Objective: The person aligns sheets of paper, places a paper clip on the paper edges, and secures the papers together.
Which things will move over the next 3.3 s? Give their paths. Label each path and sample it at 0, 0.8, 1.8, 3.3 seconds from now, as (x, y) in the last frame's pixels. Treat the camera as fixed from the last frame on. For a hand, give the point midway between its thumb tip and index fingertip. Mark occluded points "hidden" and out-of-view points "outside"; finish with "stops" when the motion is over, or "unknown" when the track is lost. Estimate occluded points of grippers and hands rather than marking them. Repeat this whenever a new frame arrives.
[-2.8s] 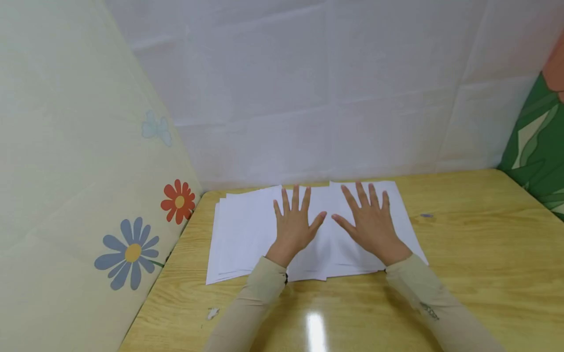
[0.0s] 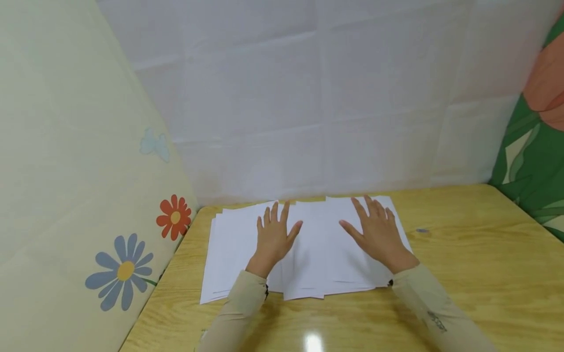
left hand: (296, 213) (275, 214) (251, 220) (220, 236)
right hand: (351, 212) (361, 209) (375, 212) (398, 235)

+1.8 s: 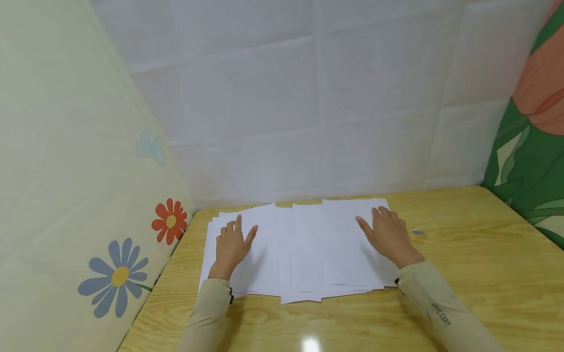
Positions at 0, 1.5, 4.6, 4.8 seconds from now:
left hand: (248, 223) (216, 240) (209, 237) (210, 236)
right hand: (370, 214) (394, 236) unknown

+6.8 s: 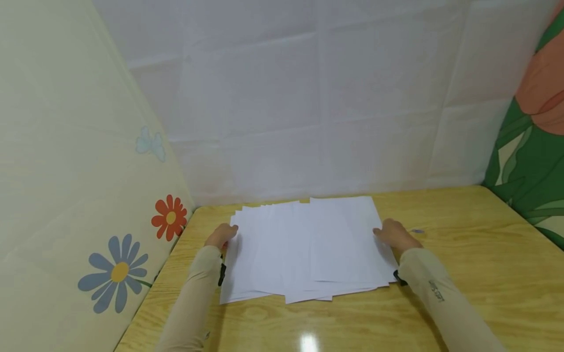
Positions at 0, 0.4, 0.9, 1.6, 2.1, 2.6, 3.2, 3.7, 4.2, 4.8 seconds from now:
stack of white paper sheets: (308, 248) (309, 249) (311, 250) (313, 250) (314, 250) (316, 250) stops
left hand: (234, 232) (237, 233) (243, 233) (249, 232) (255, 232) (259, 231) (264, 231) (268, 231) (273, 231) (278, 231)
right hand: (387, 232) (386, 233) (384, 233) (381, 233) (379, 235) (376, 236) (375, 237) (371, 237) (367, 241) (364, 240)

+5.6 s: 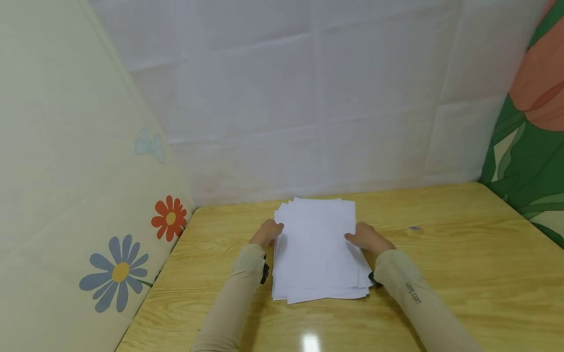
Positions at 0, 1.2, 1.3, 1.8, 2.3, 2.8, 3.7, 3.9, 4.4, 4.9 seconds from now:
left hand: (282, 228) (285, 227) (285, 228) (284, 228) (279, 229) (274, 227) (284, 235) stops

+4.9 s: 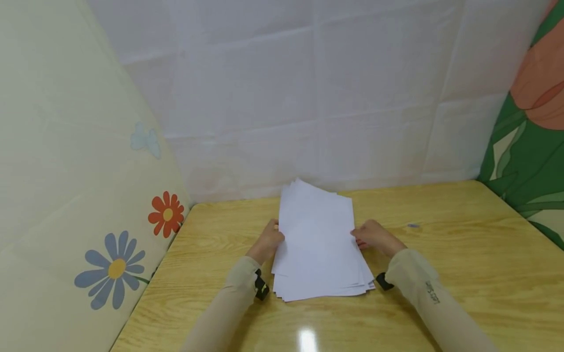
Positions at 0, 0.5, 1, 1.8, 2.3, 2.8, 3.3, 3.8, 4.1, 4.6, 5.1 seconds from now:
stack of white paper sheets: (319, 242) (320, 235) (318, 219) (317, 184) (317, 187) (316, 192) (318, 194) (320, 196) (320, 197) stops
left hand: (285, 234) (285, 229) (284, 215) (279, 194) (277, 194) (281, 198) (284, 202) (286, 203) (287, 205) (287, 204) (285, 191)
right hand: (358, 239) (357, 234) (351, 210) (353, 187) (353, 190) (352, 195) (354, 193) (354, 194) (353, 195) (353, 198) (353, 190)

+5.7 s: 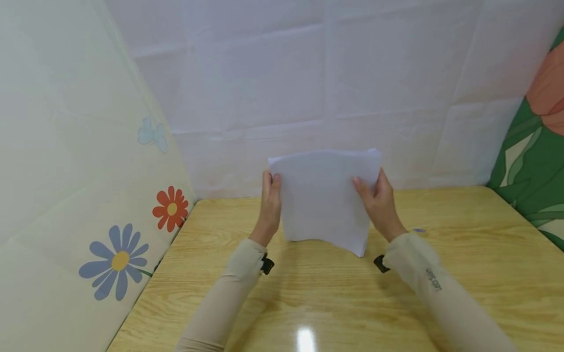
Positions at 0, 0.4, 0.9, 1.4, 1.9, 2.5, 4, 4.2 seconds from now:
stack of white paper sheets: (325, 199) (326, 201) (328, 202) (328, 205) (329, 205) (328, 200) (333, 233) (335, 235)
left hand: (282, 173) (283, 178) (287, 186) (284, 165) (284, 169) (289, 182) (296, 201) (294, 205)
right hand: (361, 171) (363, 171) (364, 182) (377, 153) (378, 157) (370, 174) (368, 192) (368, 194)

